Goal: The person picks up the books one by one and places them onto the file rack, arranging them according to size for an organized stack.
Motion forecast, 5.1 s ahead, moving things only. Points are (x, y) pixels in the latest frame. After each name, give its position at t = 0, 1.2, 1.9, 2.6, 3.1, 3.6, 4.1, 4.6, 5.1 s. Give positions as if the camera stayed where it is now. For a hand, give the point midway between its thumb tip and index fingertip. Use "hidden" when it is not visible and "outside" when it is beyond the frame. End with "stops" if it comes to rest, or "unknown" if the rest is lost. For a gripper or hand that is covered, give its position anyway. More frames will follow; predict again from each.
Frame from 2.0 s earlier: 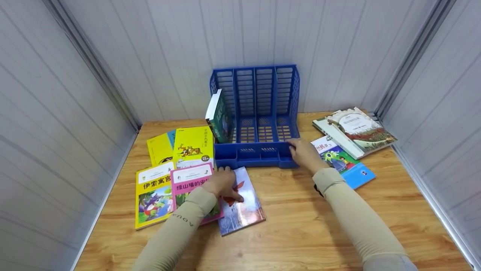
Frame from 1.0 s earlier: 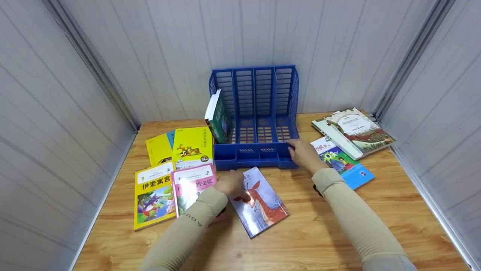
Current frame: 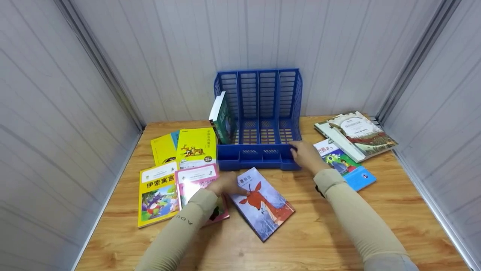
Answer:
lavender book with red deer cover: (262, 203) (256, 186) (256, 158) (262, 153) (266, 152) (262, 137) (273, 123) (272, 122) (259, 113)
left hand: (242, 186) (236, 170) (230, 155) (235, 157) (241, 154) (235, 150) (227, 153) (229, 155) (227, 161)
right hand: (287, 144) (277, 145) (259, 170) (258, 163) (263, 152) (271, 144) (273, 134) (270, 130) (257, 124)

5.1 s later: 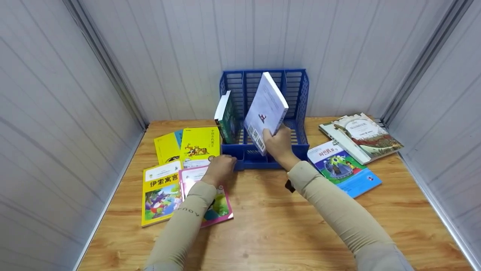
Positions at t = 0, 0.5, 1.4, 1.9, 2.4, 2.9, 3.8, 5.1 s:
lavender book with red deer cover: (265, 113) (259, 107) (247, 112) (236, 115) (235, 119) stops
right hand: (263, 124) (254, 120) (242, 126) (234, 131) (233, 135) (229, 136) (247, 132) (318, 136)

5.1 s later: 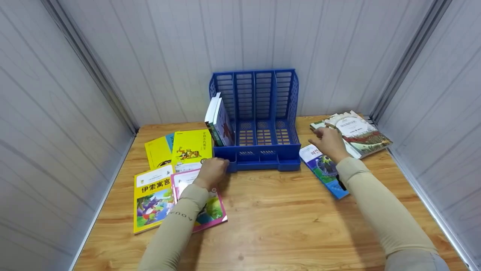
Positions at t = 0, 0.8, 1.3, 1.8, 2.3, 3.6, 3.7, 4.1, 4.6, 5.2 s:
blue and white book with cartoon cover: (328, 169) (328, 169) (335, 167) (334, 167) (335, 165) (324, 148) (324, 147) (322, 135) (303, 132) (275, 145)
left hand: (223, 164) (222, 164) (222, 164) (223, 164) (223, 164) (224, 164) (225, 164) (231, 155) (235, 139) (240, 133)
right hand: (309, 136) (329, 167) (327, 181) (326, 181) (329, 181) (330, 152) (329, 150) (330, 144) (316, 142) (289, 149)

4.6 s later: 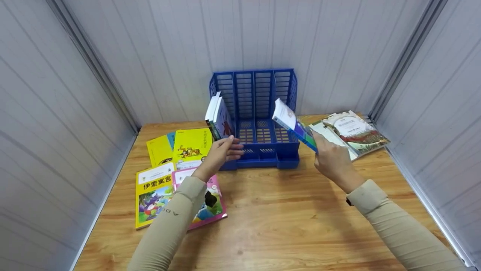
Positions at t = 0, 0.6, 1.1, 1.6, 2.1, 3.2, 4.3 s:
blue and white book with cartoon cover: (299, 129) (271, 141) (262, 149) (249, 135) (232, 123) (235, 114) (235, 116)
left hand: (234, 137) (239, 131) (238, 138) (225, 126) (218, 115) (228, 109) (227, 114)
right hand: (313, 140) (287, 147) (272, 152) (277, 145) (285, 141) stops

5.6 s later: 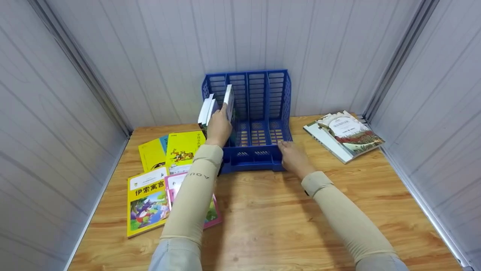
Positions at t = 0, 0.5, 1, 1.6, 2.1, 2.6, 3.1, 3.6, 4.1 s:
cream book with red and brown landscape cover: (350, 132) (350, 132) (350, 132) (350, 132) (350, 131) (350, 132) (349, 138) (341, 145) (340, 146)
left hand: (224, 109) (220, 111) (226, 128) (235, 146) stops
right hand: (280, 147) (279, 146) (292, 140) (325, 137) (340, 145) (341, 152) (338, 158) (334, 167) (334, 164)

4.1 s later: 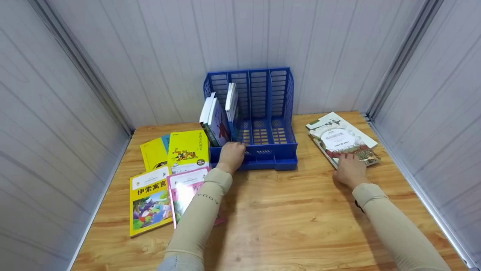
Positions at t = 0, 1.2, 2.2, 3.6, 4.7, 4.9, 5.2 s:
cream book with red and brown landscape cover: (343, 145) (334, 136) (308, 124) (265, 134) (234, 113) stops
left hand: (239, 147) (240, 148) (250, 127) (242, 126) (225, 110) stops
right hand: (337, 163) (347, 150) (330, 138) (292, 144) (285, 145) stops

